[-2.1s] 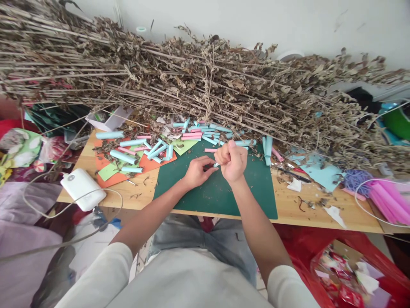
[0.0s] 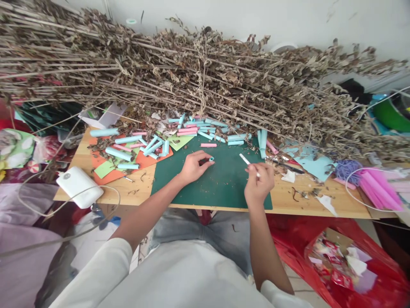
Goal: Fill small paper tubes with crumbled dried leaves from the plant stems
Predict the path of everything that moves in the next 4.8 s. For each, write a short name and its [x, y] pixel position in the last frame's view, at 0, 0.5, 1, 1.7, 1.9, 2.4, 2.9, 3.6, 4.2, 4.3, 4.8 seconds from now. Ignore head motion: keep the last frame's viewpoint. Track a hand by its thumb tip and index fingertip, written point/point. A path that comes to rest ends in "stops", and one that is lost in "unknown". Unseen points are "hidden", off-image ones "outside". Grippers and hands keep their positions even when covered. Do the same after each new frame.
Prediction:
small light-blue paper tube: [211, 159] [211, 161] [211, 160] [210, 159] [210, 159] [210, 158] [199, 149] [209, 166] [210, 172] stops
thin white rod: [249, 165] [231, 168] [230, 168] [230, 168] [230, 168] [230, 168] [231, 169] [234, 174] stops
left hand: [215, 162]/[213, 161] [215, 163]/[214, 161] [215, 162]/[212, 162] [215, 162]/[211, 161] [214, 162]/[210, 161] [213, 161]/[213, 157] [196, 144]/[198, 144] [208, 160]/[201, 159] [209, 165]/[202, 165] stops
right hand: [252, 167]/[248, 166] [235, 172]/[233, 170] [232, 172]/[232, 171] [232, 172]/[233, 172] unknown

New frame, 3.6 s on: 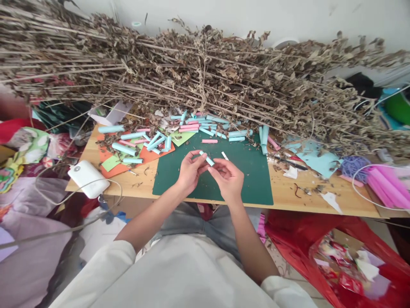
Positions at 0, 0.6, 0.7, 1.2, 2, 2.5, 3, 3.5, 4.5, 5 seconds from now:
small light-blue paper tube: [208, 159] [208, 166] [209, 166] [208, 166] [207, 166] [205, 168] [207, 169] [209, 172] [194, 149] [193, 155]
left hand: [206, 154]/[200, 153] [207, 159]/[202, 159] [207, 160]/[202, 160] [208, 162]/[202, 160] [208, 163]/[202, 161] [205, 163]/[200, 161] [208, 164]/[203, 162] [210, 169]/[205, 166] [198, 153]/[197, 145] [176, 154]/[181, 158]
right hand: [209, 168]/[213, 160] [213, 171]/[213, 166] [213, 172]/[212, 166] [212, 172]/[212, 169] [211, 173]/[212, 169] [208, 174]/[208, 170] [210, 178]/[207, 170] [209, 182]/[208, 180] [237, 177]/[234, 179] [262, 156]/[260, 154]

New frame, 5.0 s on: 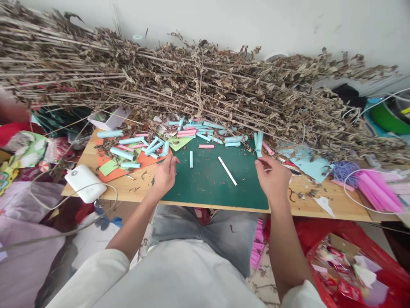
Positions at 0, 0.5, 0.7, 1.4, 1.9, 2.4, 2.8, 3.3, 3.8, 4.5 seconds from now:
small light-blue paper tube: [192, 159] [192, 159] [192, 159] [192, 159] [190, 157] [186, 165] [168, 161] [162, 161] stops
dried leafy plant sprig: [200, 85] [200, 85] [199, 89] [216, 118] [233, 150] [229, 174] [206, 183] [180, 183] [179, 204] [165, 199]
left hand: [175, 159]/[179, 162] [180, 167]/[181, 151] [185, 173]/[191, 162] [189, 170]/[188, 164] [188, 163]/[187, 159] [183, 165]/[188, 162] [165, 164]/[167, 159] [188, 145]/[192, 150] [202, 179]/[203, 188] [181, 178]/[179, 186]
right hand: [257, 162]/[256, 160] [224, 90]/[226, 85] [195, 87]/[205, 90] unknown

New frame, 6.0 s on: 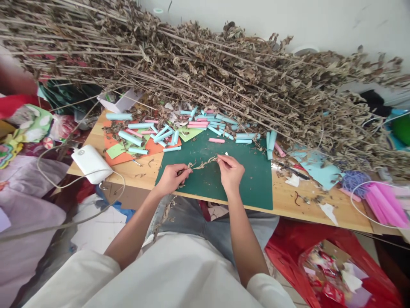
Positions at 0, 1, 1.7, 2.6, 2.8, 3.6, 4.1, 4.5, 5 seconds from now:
right hand: [220, 158]/[216, 156] [219, 161]/[215, 158] [223, 160]/[220, 160] [218, 162]/[214, 162] [220, 161]/[217, 160] [219, 163]/[217, 164] [214, 164]/[213, 162] [219, 163]/[216, 162] [217, 162]/[215, 162]

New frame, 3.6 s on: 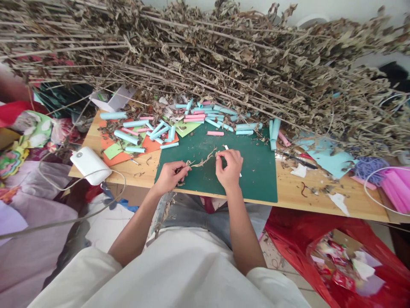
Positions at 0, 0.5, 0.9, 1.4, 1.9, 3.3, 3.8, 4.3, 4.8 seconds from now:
left hand: [190, 168]/[189, 173] [190, 168]/[189, 173] [190, 168]/[189, 173] [191, 169]/[189, 174] [191, 169]/[189, 175] [192, 169]/[189, 175] [191, 167]/[189, 173] [191, 168]/[189, 174] [198, 160]/[198, 165]
right hand: [218, 157]/[216, 158] [213, 159]/[212, 157] [218, 157]/[215, 156] [216, 156]/[214, 157] [215, 157]/[211, 154] [219, 157]/[215, 155] [211, 161]/[209, 158] [216, 160]/[213, 156] [223, 157]/[222, 151]

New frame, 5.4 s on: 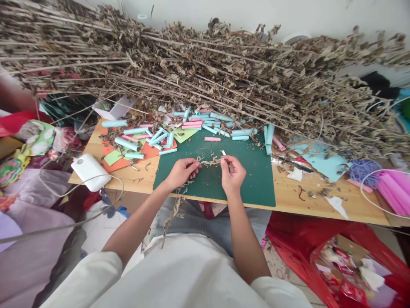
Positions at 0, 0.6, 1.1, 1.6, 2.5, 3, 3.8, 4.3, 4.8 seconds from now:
right hand: [223, 161]/[220, 159] [223, 159]/[220, 161] [218, 161]/[214, 157] [217, 161]/[215, 161] [214, 163]/[213, 155] [216, 162]/[212, 159] [213, 164]/[210, 158] [217, 161]/[213, 161] [213, 164]/[211, 163]

